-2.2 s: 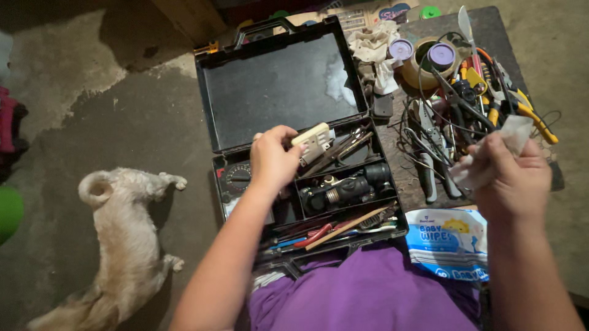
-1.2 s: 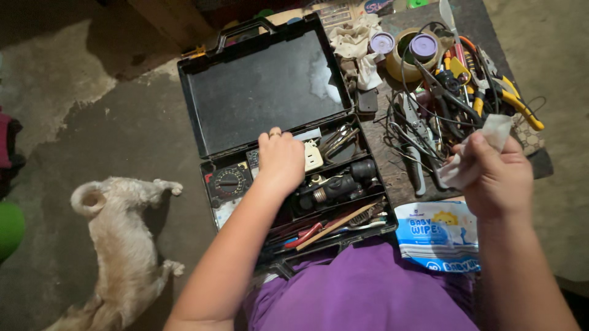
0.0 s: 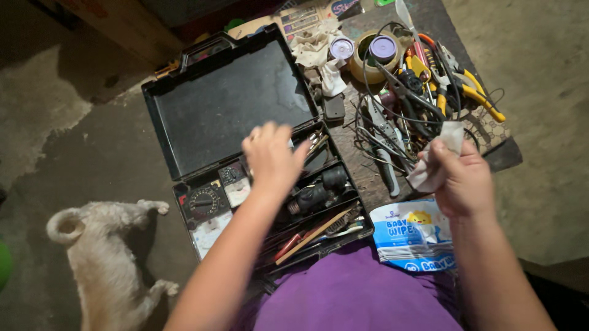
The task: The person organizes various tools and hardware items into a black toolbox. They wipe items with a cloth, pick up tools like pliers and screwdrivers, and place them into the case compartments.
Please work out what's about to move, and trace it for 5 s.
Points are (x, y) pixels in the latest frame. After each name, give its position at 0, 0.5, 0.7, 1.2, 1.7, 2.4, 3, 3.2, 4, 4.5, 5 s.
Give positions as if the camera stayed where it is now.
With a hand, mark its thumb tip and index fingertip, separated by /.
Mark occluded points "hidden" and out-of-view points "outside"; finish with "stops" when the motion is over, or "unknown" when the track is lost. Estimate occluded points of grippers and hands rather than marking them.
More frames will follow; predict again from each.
white wet wipe: (436, 156) (443, 162) (443, 160) (440, 132) (426, 158) (493, 137) (442, 130) (437, 127) (445, 129) (429, 149) (434, 155)
long beige three-socket outlet with dark back: (334, 107) (350, 119) (358, 126) (383, 145) (397, 144) (397, 139) (409, 159) (409, 156) (382, 140) (370, 137) (381, 151)
left hand: (308, 144)/(291, 135) (345, 112)/(323, 99) (349, 110)/(324, 98) (377, 164)/(373, 131) (379, 157)/(379, 118) (389, 143)/(393, 124) (391, 163)/(391, 151) (394, 157)/(383, 151) (370, 130)/(359, 127) (351, 130)/(344, 129) (365, 151)/(357, 132)
right hand: (438, 144)/(436, 142) (451, 149)/(445, 148) (450, 150)/(445, 147) (461, 128)/(429, 111) (447, 138)/(417, 143) (499, 139)/(513, 113) (465, 117)/(449, 112) (429, 137)/(424, 122) (474, 136)/(436, 133) (444, 144)/(433, 129) (438, 151)/(434, 148)

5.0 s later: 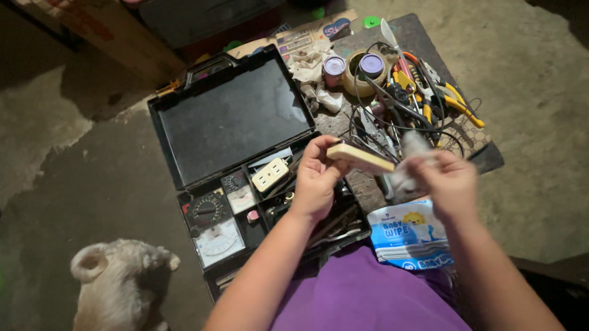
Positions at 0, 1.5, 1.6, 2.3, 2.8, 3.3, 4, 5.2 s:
white wet wipe: (411, 161) (303, 169) (301, 171) (355, 149) (393, 174) (399, 175) (407, 167) (382, 142)
long beige three-socket outlet with dark back: (361, 158) (266, 191) (267, 191) (271, 190) (274, 189) stops
maroon and white lamp socket: (377, 109) (377, 109) (377, 109) (377, 109) (377, 109) (377, 109) (376, 108) (363, 134)
left hand: (346, 159)/(337, 141) (274, 196)/(258, 195) (275, 195)/(260, 193) (259, 187)/(263, 186) (298, 175)/(293, 171) (339, 124)/(344, 122) (366, 119)/(359, 106) (368, 144)/(355, 131)
right hand: (414, 157)/(411, 155) (308, 179)/(308, 165) (306, 180)/(310, 168) (357, 151)/(358, 145) (394, 179)/(391, 172) (399, 179)/(392, 171) (406, 173)/(401, 167) (389, 147)/(378, 141)

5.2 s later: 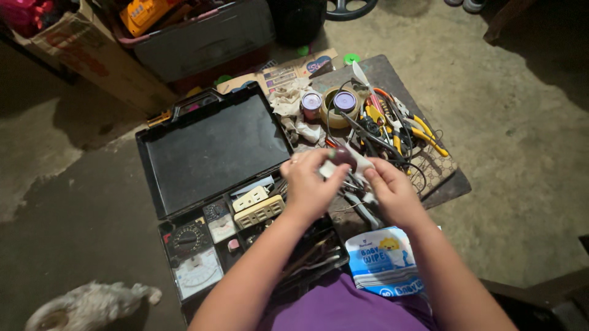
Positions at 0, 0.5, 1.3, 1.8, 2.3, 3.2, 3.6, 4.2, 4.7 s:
white wet wipe: (361, 167) (383, 161) (377, 169) (373, 176) (367, 164) (347, 197) (343, 219) (370, 203) (371, 204)
maroon and white lamp socket: (339, 161) (349, 179) (348, 183) (327, 170) (334, 176) (316, 175) (335, 191) (279, 174) (293, 185)
left hand: (346, 169)/(334, 157) (354, 193)/(331, 152) (353, 191)/(326, 162) (319, 171)/(324, 165) (321, 175)/(335, 176) (315, 180)/(317, 177) (331, 195)/(329, 182) (283, 182)/(272, 170) (302, 194)/(283, 185)
right hand: (367, 172)/(358, 166) (392, 161)/(389, 157) (391, 164)/(380, 164) (389, 168)/(380, 164) (368, 174)/(373, 169) (358, 189)/(352, 181) (346, 205)/(337, 204) (373, 191)/(363, 191) (372, 191)/(363, 191)

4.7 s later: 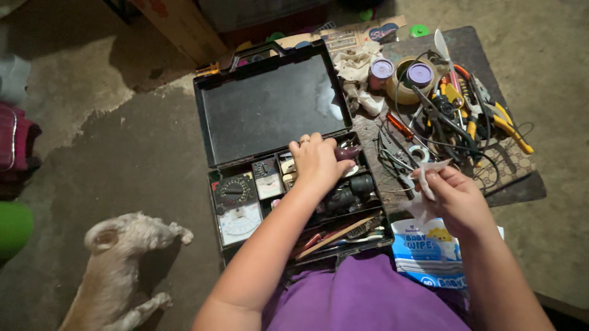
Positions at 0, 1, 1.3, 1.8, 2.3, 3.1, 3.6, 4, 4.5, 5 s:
white wet wipe: (424, 188) (418, 190) (418, 191) (415, 191) (421, 187) (427, 183) (423, 194) (436, 178) (414, 138) (419, 149)
maroon and white lamp socket: (345, 154) (323, 142) (327, 141) (321, 142) (326, 140) stops
red tub with purple lid: (380, 73) (380, 73) (380, 73) (380, 73) (380, 73) (380, 73) (384, 67) (391, 75) (412, 159) (424, 155)
left hand: (352, 165)/(334, 153) (328, 147)/(313, 146) (331, 146)/(316, 141) (324, 146)/(308, 145) (332, 147)/(320, 133) (374, 158)/(368, 148) (375, 73)/(378, 75) (385, 82)/(385, 76) (406, 150)/(406, 142) (411, 152)/(409, 146)
right hand: (429, 175)/(419, 173) (423, 177)/(411, 174) (422, 175)/(411, 173) (421, 176)/(409, 175) (430, 176)/(422, 170) (438, 175)/(439, 163) (432, 185)/(428, 172) (449, 171)/(443, 162) (425, 151)/(421, 128) (436, 161)/(433, 140)

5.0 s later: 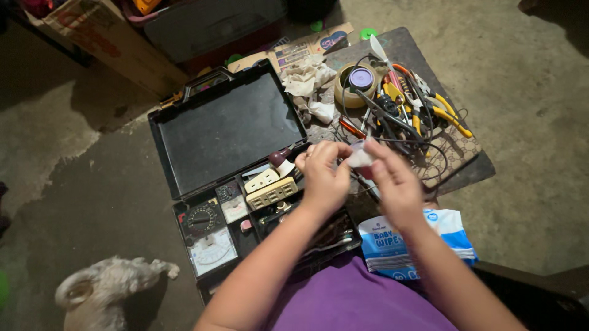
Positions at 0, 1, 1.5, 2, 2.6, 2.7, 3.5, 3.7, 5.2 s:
white wet wipe: (360, 157) (348, 172) (378, 166) (379, 167) (355, 162) (350, 161) (377, 166) (361, 156) (319, 157)
red tub with purple lid: (363, 164) (371, 161) (353, 164) (361, 177) (352, 176) (350, 180) (358, 183) (333, 161) (316, 166)
left hand: (353, 161)/(349, 156) (372, 185)/(348, 147) (356, 181)/(345, 153) (368, 195)/(358, 168) (362, 184)/(350, 170) (358, 180)/(359, 175) (363, 193)/(351, 172) (338, 177)/(327, 149) (306, 164)/(305, 164)
right hand: (377, 166)/(371, 147) (376, 163)/(366, 160) (391, 169)/(382, 164) (380, 162)/(393, 152) (374, 171)/(370, 159) (369, 178)/(366, 162) (384, 159)/(377, 153) (350, 160)/(349, 157) (332, 164)/(331, 164)

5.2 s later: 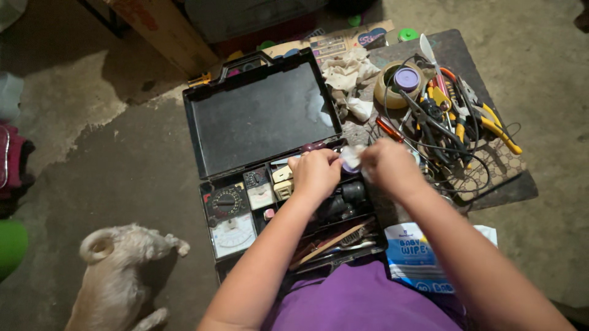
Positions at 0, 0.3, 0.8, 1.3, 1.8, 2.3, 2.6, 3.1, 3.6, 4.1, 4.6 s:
white wet wipe: (352, 155) (407, 88) (400, 112) (391, 140) (368, 147) (386, 153) (405, 150) (393, 147) (389, 140) (357, 147) (357, 150)
long beige three-socket outlet with dark back: (283, 189) (283, 189) (283, 189) (283, 189) (283, 189) (283, 189) (283, 189) (283, 189) (283, 189) (293, 195) (274, 179)
teal tub with purple lid: (406, 79) (406, 79) (398, 81) (375, 152) (364, 170) (364, 164) (367, 165) (362, 161) (345, 146) (337, 159) (334, 166)
left hand: (340, 161)/(338, 160) (342, 163)/(337, 154) (347, 175)/(344, 169) (382, 171)/(363, 146) (373, 182)/(358, 157) (369, 177)/(360, 166) (363, 171)/(361, 172) (353, 163)/(360, 173) (338, 150)/(347, 149) (304, 187)/(295, 172) (282, 176)/(268, 169)
right hand: (365, 164)/(364, 164) (419, 88)/(417, 79) (391, 87)/(416, 69) (398, 152)/(385, 134) (392, 180)/(379, 160) (389, 171)/(387, 155) (412, 155)/(410, 147) (402, 163)/(401, 149) (400, 153)/(393, 142) (346, 163)/(358, 153) (346, 168)/(357, 161)

